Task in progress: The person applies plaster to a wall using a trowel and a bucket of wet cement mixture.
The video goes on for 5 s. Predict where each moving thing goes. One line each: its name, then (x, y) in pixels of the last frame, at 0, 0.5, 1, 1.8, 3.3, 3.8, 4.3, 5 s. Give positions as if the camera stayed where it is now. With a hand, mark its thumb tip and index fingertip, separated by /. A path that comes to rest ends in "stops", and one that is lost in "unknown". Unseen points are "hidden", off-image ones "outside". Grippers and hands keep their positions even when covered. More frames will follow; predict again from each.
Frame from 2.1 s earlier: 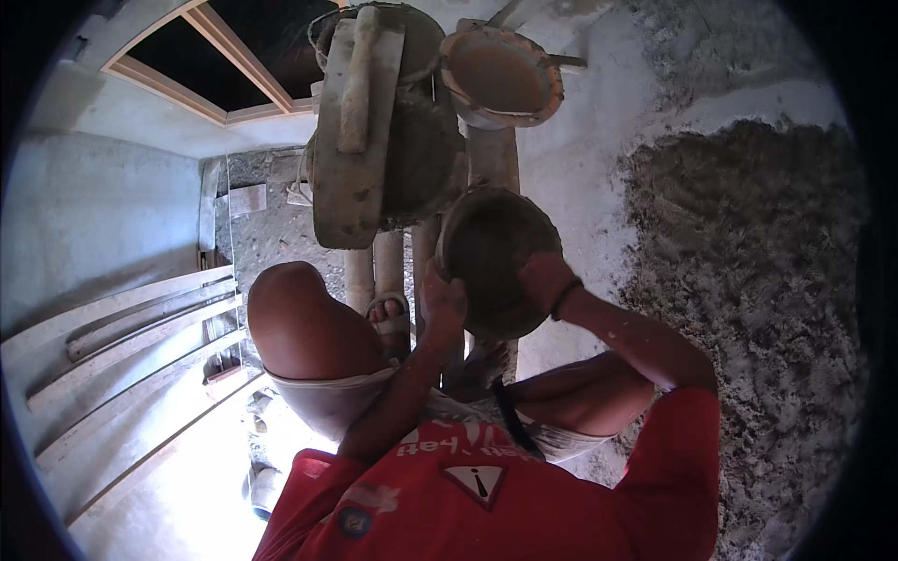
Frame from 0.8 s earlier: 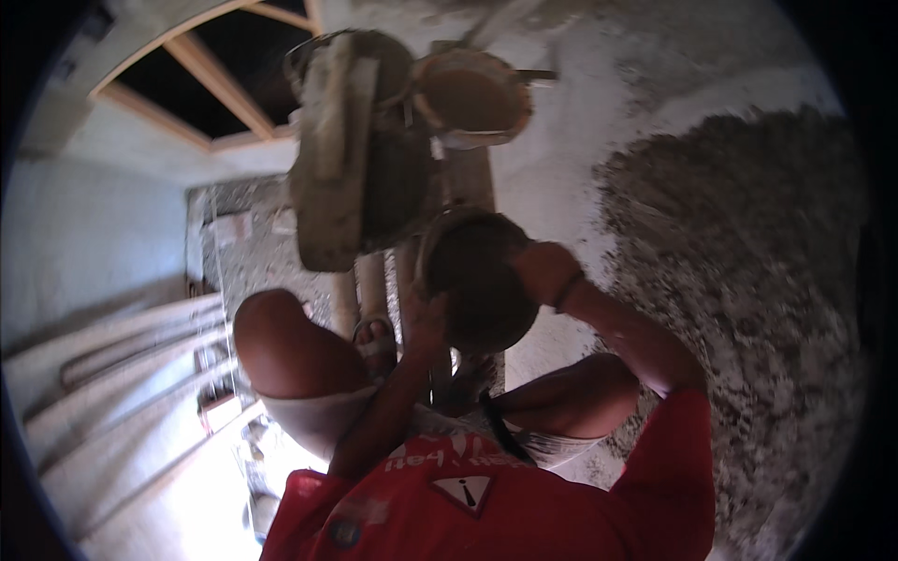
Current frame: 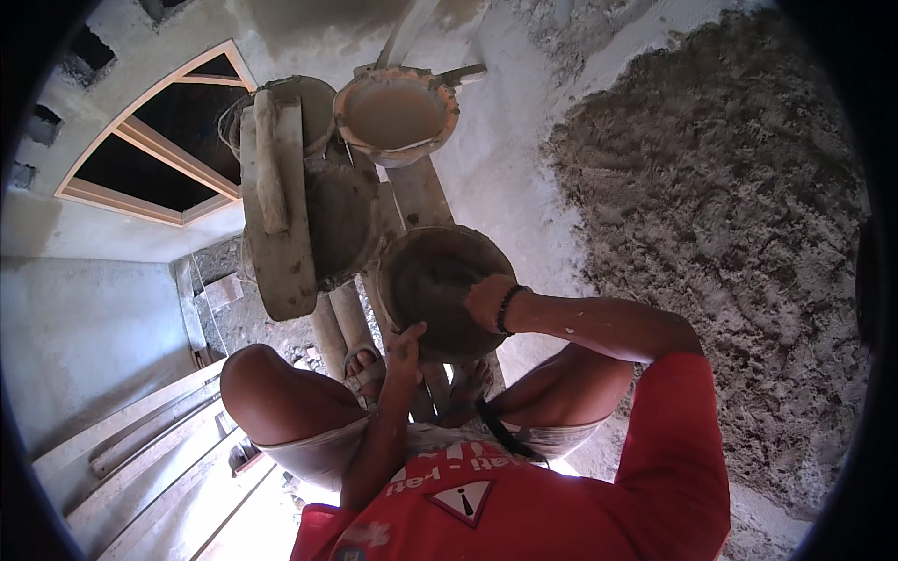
cement-coated mortar bucket: (445, 292) (449, 290) (453, 289) (456, 285) (854, 301) hidden hidden hidden
wooden-handled trowel: (453, 282) (450, 274) (477, 264) (473, 262) (834, 393) hidden hidden hidden
right hand: (482, 312)/(484, 311) (476, 289)/(480, 288) (497, 267)/(502, 264) (494, 254)/(500, 256) unknown

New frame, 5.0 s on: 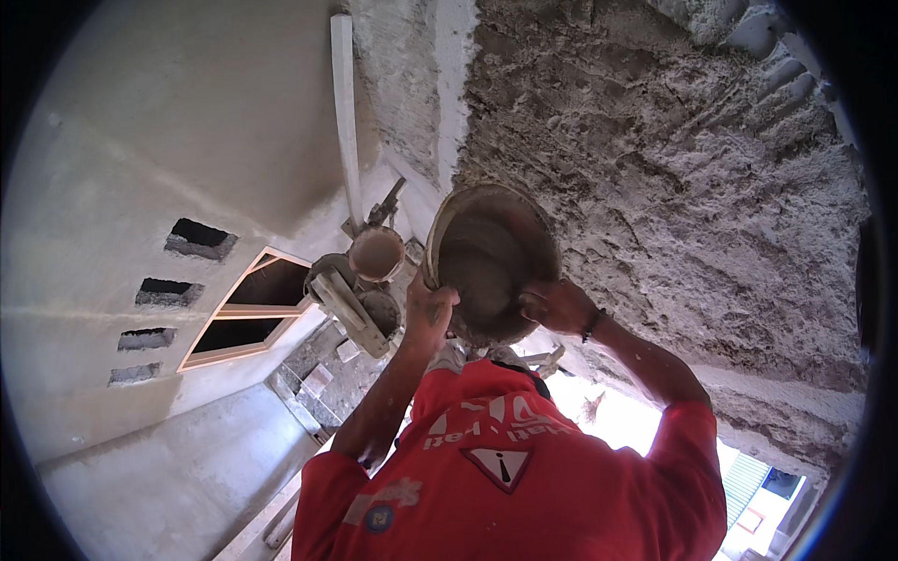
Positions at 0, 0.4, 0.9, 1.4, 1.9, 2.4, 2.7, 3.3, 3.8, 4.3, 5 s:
cement-coated mortar bucket: (490, 262) (464, 250) (403, 280) (420, 282) (510, 268) (521, 284) (483, 291) (470, 312) (559, 304) (577, 317) (496, 314)
wooden-handled trowel: (512, 299) (500, 271) (443, 121) (754, 31) (553, 269) (548, 295) (588, 225) hidden (597, 286) (581, 338) (622, 298)
left hand: (450, 305)/(450, 260) (422, 294)/(416, 268) (370, 328)/(358, 292) (382, 321)/(381, 300) (462, 290)/(469, 287) (468, 314)/(463, 283) (440, 324)/(432, 292) (428, 350)/(421, 318) (510, 337)/(511, 291) (541, 339)/(529, 311) (453, 349)/(445, 305)
right hand: (525, 312)/(523, 296) (540, 297)/(539, 272) (597, 154)/(567, 109) (759, 31)/(747, 26) (576, 292)/(574, 279) (593, 322)/(586, 299) (674, 276)/(667, 234) unknown

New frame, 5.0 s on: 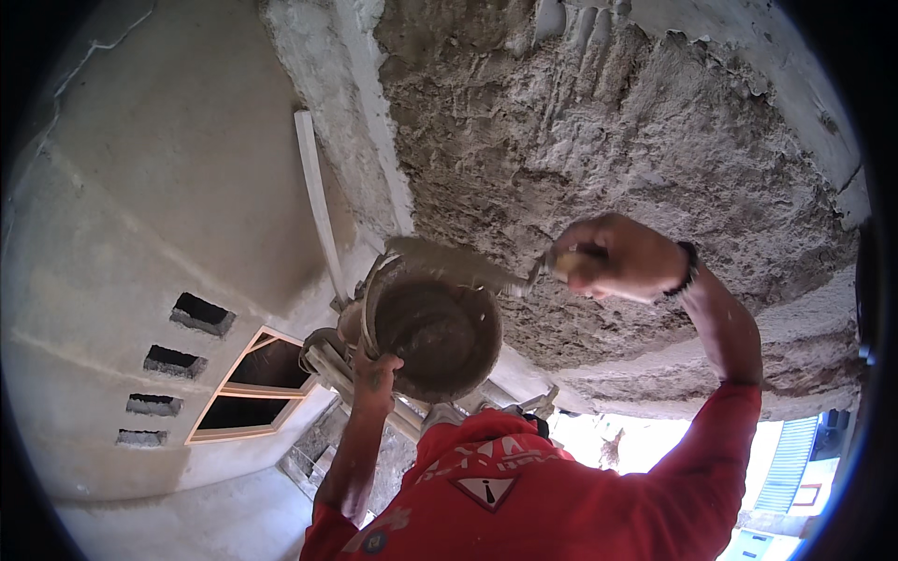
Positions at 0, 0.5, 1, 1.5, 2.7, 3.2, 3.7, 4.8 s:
cement-coated mortar bucket: (431, 328) (449, 321) (470, 305) (432, 301) (443, 284) (440, 279) (411, 269) (400, 295)
wooden-handled trowel: (498, 272) (536, 236) (503, 332) (455, 255) (490, 252) (473, 310) (434, 253) (476, 112)
left hand: (396, 360)/(388, 327) (410, 350)/(400, 320) (431, 328)/(427, 282) (391, 331)/(379, 308) (400, 315)/(394, 289) (395, 307)/(396, 280) (368, 311)/(354, 279) (366, 328)/(358, 306)
right hand: (573, 289)/(558, 270) (582, 259)/(580, 244) (518, 343)/(521, 333) (517, 281)/(508, 248) (528, 259)/(523, 248) (489, 316)/(482, 308) (490, 270)/(483, 239) (533, 127)/(530, 120)

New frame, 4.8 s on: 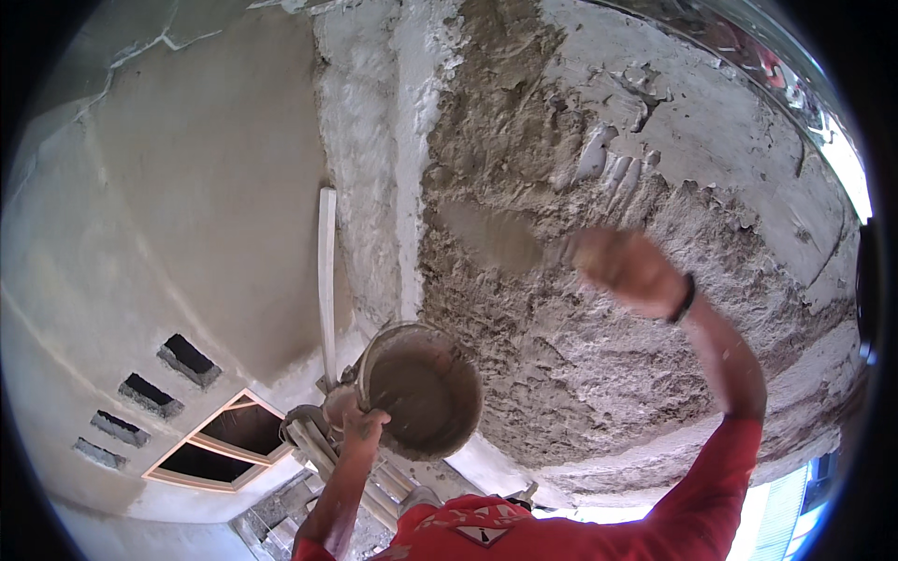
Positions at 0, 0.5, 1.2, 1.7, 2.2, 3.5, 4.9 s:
cement-coated mortar bucket: (420, 390) (463, 374) (428, 374) (410, 384) (454, 386) (380, 367) (382, 409)
wooden-handled trowel: (530, 244) (498, 389) (469, 329) (646, 89) (523, 364) (439, 253) (498, 207)
left hand: (384, 416)/(376, 394) (435, 385)/(428, 355) (379, 392)/(376, 372) (366, 410)/(363, 385) (421, 403)/(414, 371) (341, 402)/(336, 369) (351, 437)/(346, 409)
right hand: (577, 265)/(571, 255) (516, 397)/(515, 391) (531, 344)/(524, 326) (681, 119)/(672, 109) (559, 374)/(559, 362) (513, 253)/(502, 241) (519, 228)/(520, 223)

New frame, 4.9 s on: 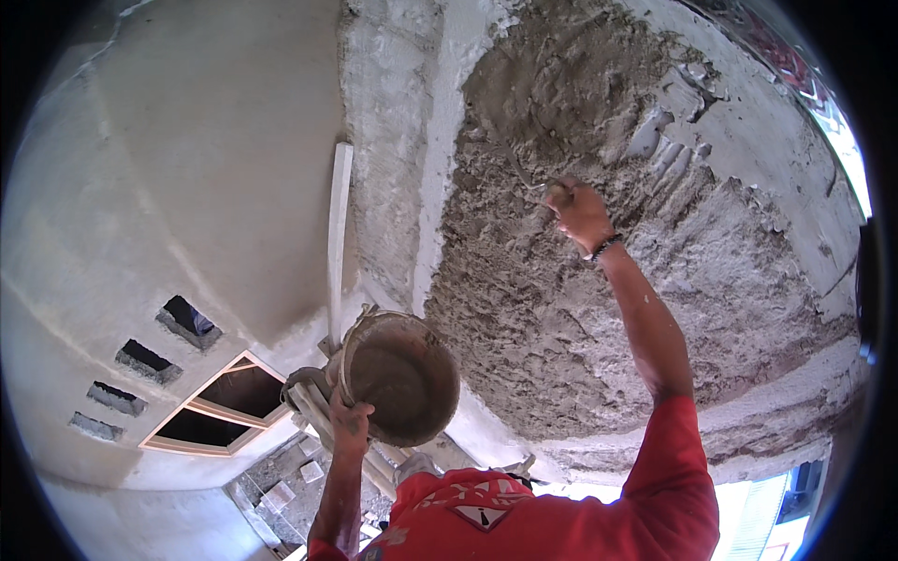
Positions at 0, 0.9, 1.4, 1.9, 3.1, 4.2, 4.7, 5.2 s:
cement-coated mortar bucket: (398, 379) (426, 394) (452, 412) (513, 393) (532, 411) (498, 405) (487, 424) (542, 413)
wooden-handled trowel: (530, 174) (617, 248) (736, 167) (560, 362) (549, 416) (568, 409) (664, 323) (590, 396)
left hand: (367, 410)/(360, 379) (396, 426)/(382, 398) (425, 445)/(411, 412) (481, 424)/(475, 386) (511, 410)/(504, 378) (467, 435)/(449, 410) (461, 454)/(447, 431) (514, 434)/(505, 399)
right hand: (551, 197)/(551, 192) (683, 282)/(676, 254) (763, 216)/(750, 202) (590, 378)/(588, 367) (557, 441)/(558, 436) (604, 434)/(603, 412) (670, 342)/(664, 337) (605, 408)/(603, 399)

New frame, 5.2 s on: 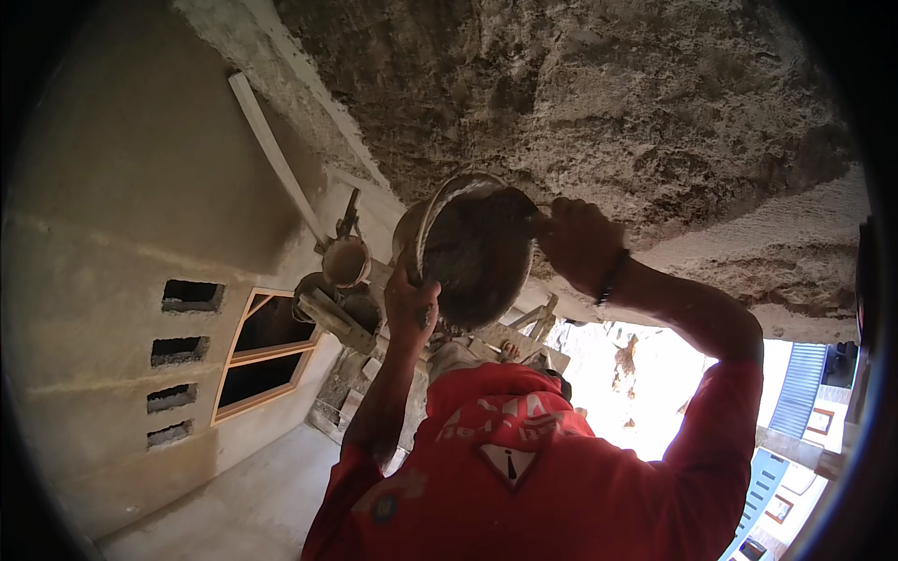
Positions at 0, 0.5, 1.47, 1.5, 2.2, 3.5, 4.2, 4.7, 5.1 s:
cement-coated mortar bucket: (467, 252) (477, 229) (425, 259) (427, 257) (458, 217) (378, 239) (408, 202) (388, 208) (400, 207)
wooden-handled trowel: (522, 220) (499, 251) (618, 20) (615, 40) (512, 201) outside (425, 209) (427, 171) (421, 177)
left hand: (432, 286)/(417, 246) (434, 266)/(417, 224) (393, 306)/(373, 271) (394, 307)/(374, 271) (426, 265)/(393, 214) (352, 298)/(354, 285) (390, 268)/(364, 240) (359, 262)/(347, 234) (367, 259)/(357, 231)
right hand: (548, 234)/(545, 222) (515, 274)/(508, 254) (664, 58)/(655, 57) (666, 62)/(657, 63) (529, 221)/(526, 213) outside (434, 241)/(438, 220) (467, 192)/(441, 171) (472, 217)/(445, 199)

